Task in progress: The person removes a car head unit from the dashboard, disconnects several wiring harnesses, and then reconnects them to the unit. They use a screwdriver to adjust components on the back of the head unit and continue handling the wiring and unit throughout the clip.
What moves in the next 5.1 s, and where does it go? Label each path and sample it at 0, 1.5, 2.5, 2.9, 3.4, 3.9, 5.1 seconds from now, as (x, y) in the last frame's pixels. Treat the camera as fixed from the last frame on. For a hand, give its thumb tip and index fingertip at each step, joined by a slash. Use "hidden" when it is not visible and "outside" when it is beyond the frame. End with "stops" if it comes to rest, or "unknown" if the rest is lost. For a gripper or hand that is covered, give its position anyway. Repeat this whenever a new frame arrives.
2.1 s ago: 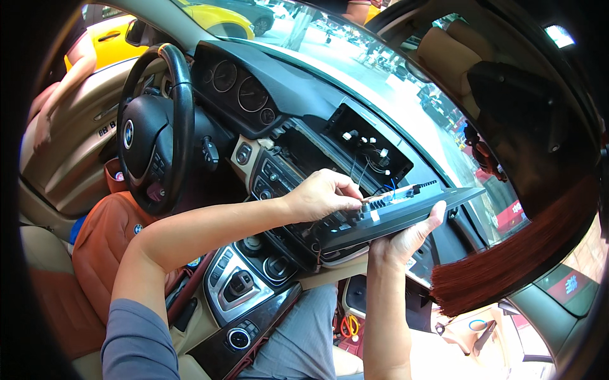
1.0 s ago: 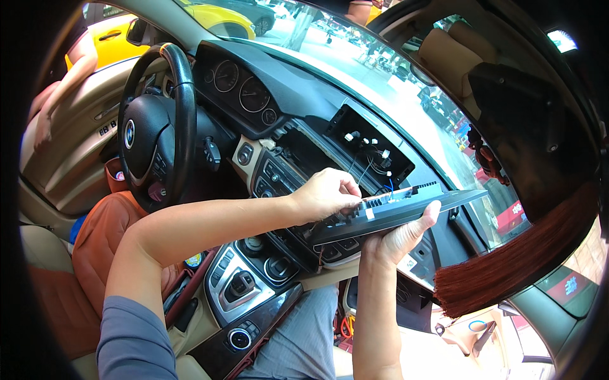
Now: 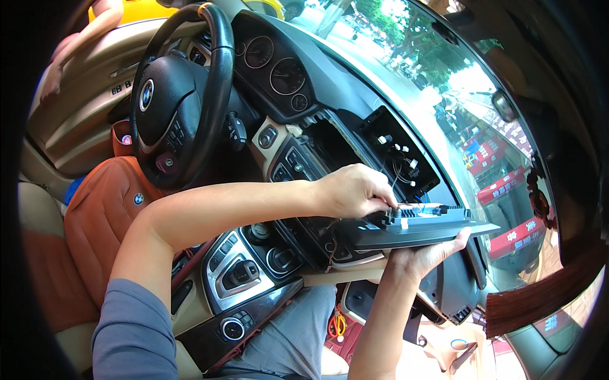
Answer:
left hand: (387, 208)/(395, 205) (378, 210)/(401, 210) (379, 214)/(400, 210) (377, 212)/(397, 208) (377, 213)/(392, 212) (402, 221)/(396, 205) (392, 214)/(395, 209)

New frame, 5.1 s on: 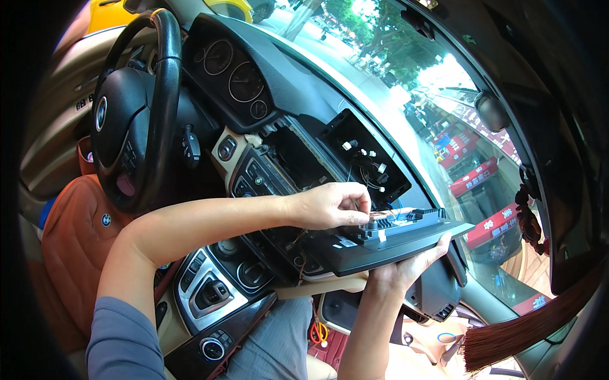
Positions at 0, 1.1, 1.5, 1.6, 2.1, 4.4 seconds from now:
left hand: (361, 223)/(365, 217) (361, 222)/(368, 217) (289, 222)/(285, 191) (291, 248)/(279, 213) (333, 333)/(334, 327) (262, 365)/(265, 360)
right hand: (450, 230)/(424, 212) (446, 225)/(420, 210) (451, 214)/(420, 188) (452, 209)/(421, 179) (444, 208)/(404, 199) (459, 212)/(422, 186)

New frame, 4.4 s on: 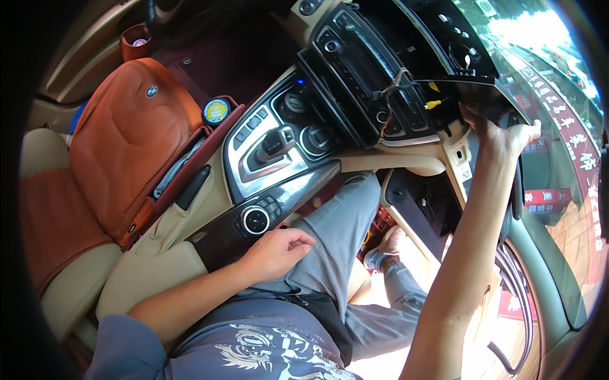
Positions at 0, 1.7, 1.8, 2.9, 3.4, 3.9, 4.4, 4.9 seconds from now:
left hand: (307, 250)/(311, 245) (299, 233)/(303, 223) (306, 229)/(310, 216) (386, 43)/(433, 55) (388, 37)/(440, 54) (382, 39)/(438, 58) (377, 44)/(433, 62) (404, 43)/(413, 50)
right hand: (538, 124)/(505, 90) (534, 127)/(507, 100) (534, 130)/(507, 100) (446, 146)/(423, 127) (450, 53)/(445, 38) (444, 63)/(441, 51) (431, 61)/(434, 62) (441, 63)/(441, 61)

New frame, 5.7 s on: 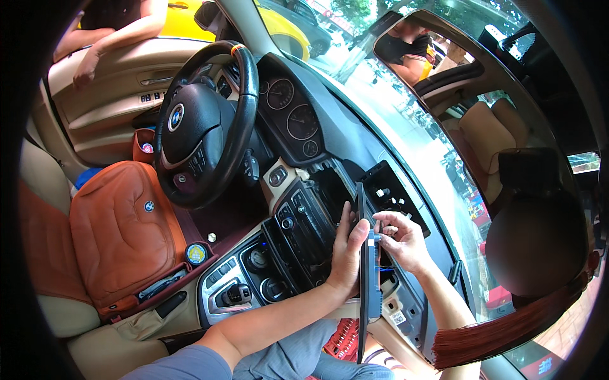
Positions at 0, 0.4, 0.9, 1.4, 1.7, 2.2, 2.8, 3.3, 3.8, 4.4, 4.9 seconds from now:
thin black antenna cable: hidden hidden hidden hidden hidden hidden (380, 225) (380, 221) (378, 213) (372, 211) (372, 209)
left hand: (362, 220)/(351, 208) (358, 223)/(347, 211) (356, 228)/(344, 213) (358, 230)/(346, 213) (325, 217)/(369, 243) (311, 216)/(360, 229) (318, 241)/(313, 232) (345, 246)/(352, 241) (338, 246)/(342, 238) (340, 250)/(333, 235) (339, 245)/(338, 233)
right hand: (376, 239)/(373, 216) (377, 239)/(370, 226) (375, 240)/(366, 226) (378, 239)/(374, 218) (401, 288)/(404, 273) (386, 304)/(362, 293) (360, 280)/(349, 260) (358, 280)/(343, 262) (354, 279)/(347, 262) (352, 276)/(343, 262) (349, 271)/(339, 260)

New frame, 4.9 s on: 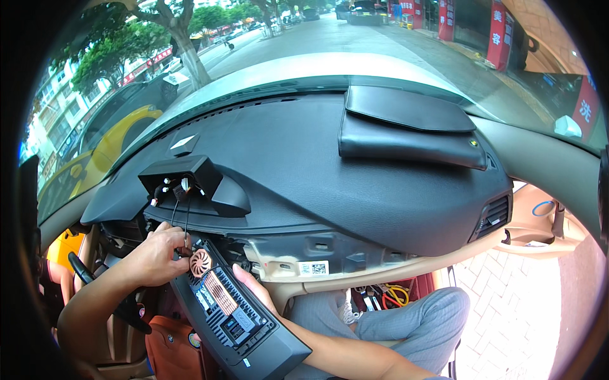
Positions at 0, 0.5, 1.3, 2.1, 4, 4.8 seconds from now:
thin black antenna cable: (174, 212) (175, 212) (184, 204) (187, 204) (176, 213) (180, 211)
left hand: (189, 266)/(184, 256) (194, 265)/(189, 256) (201, 263)/(199, 254) (210, 265)/(204, 259) (191, 272)/(187, 259) (191, 274)/(191, 263)
right hand: (236, 264)/(199, 278) (242, 263)/(194, 279) (251, 258)/(207, 277) (256, 257)/(212, 281) (241, 271)/(203, 282) (243, 272)/(201, 284)

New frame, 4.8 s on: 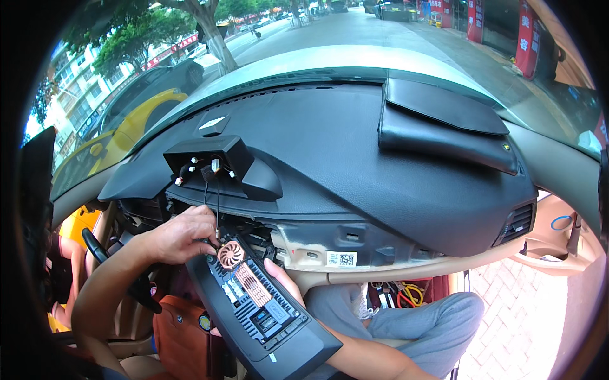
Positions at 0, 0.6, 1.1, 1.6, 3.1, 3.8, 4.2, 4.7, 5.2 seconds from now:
left hand: (212, 257)/(212, 246) (207, 253)/(207, 242) (211, 250)/(208, 240) (207, 252)/(208, 239) (209, 250)/(203, 239) (209, 245)/(206, 238) stops
right hand: (266, 259)/(222, 268) (263, 253)/(219, 262) (261, 252)/(220, 260) (261, 253)/(214, 265) (260, 249)/(215, 260) stops

